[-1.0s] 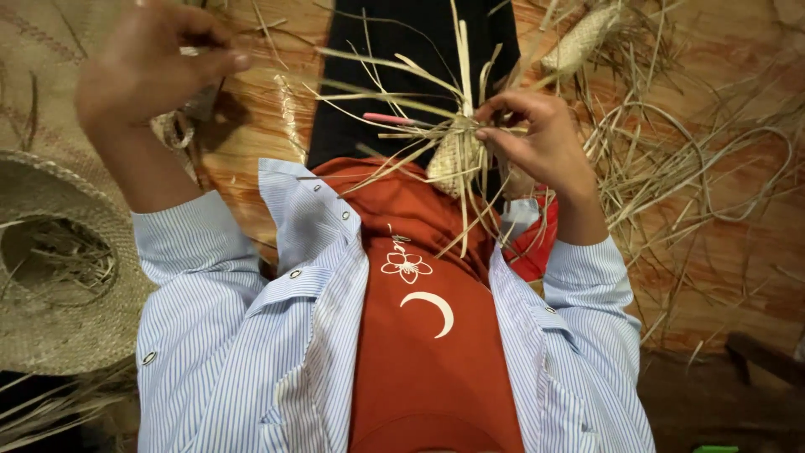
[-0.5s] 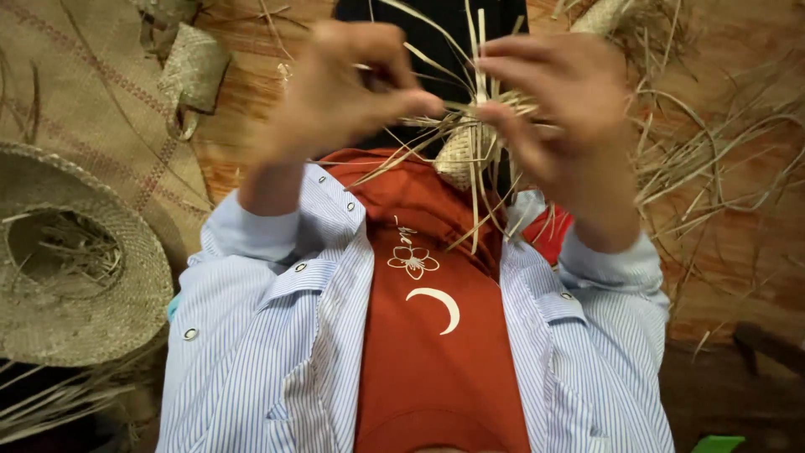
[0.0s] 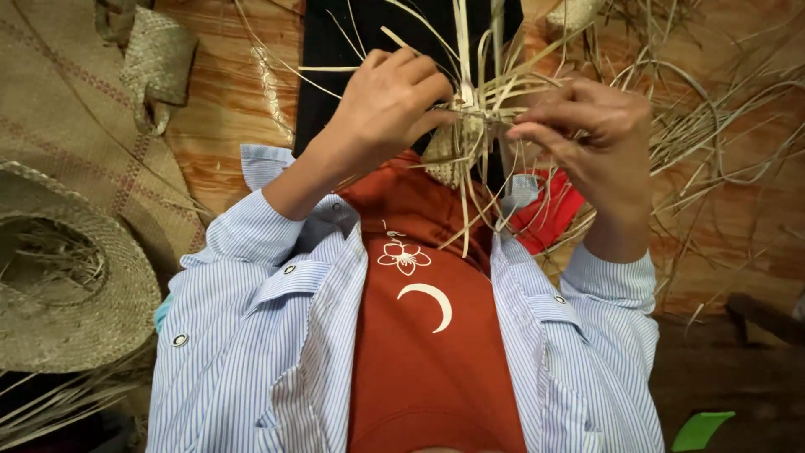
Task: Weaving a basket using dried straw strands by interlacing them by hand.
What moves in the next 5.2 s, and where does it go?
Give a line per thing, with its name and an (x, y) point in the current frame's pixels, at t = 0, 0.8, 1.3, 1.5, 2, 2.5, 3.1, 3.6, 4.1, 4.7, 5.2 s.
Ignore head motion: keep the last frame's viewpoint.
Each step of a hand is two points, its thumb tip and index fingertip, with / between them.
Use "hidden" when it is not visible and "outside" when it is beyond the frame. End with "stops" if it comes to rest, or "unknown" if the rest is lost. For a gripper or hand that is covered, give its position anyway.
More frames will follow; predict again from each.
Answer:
left hand: (452, 118)/(443, 97) (448, 111)/(457, 107) (440, 112)/(456, 105) (445, 110)/(459, 103) (451, 115)/(462, 112) (453, 117)/(460, 111) (452, 119)/(459, 113) (444, 123)/(450, 115) (461, 124)/(459, 120) (441, 131)/(435, 132) (420, 139)/(418, 142)
right hand: (510, 130)/(519, 117) (523, 104)/(546, 113) (527, 98)/(525, 108) (514, 104)/(513, 115) (518, 113)/(522, 105) (520, 118)/(522, 111) (514, 116)/(512, 110) (504, 110)/(502, 107) (488, 121)/(492, 109) (539, 53)/(566, 47) (483, 96)/(480, 78)

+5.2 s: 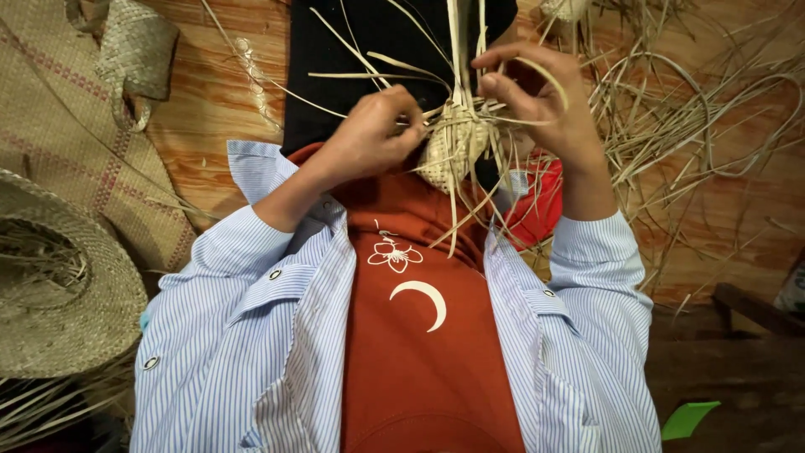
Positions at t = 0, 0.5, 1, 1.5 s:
left hand: (414, 130)/(412, 133) (344, 127)/(345, 130) (422, 102)/(410, 94) (428, 114)/(423, 118)
right hand: (479, 86)/(476, 67) (524, 106)/(519, 113) (475, 119)/(504, 90) (481, 131)/(483, 115)

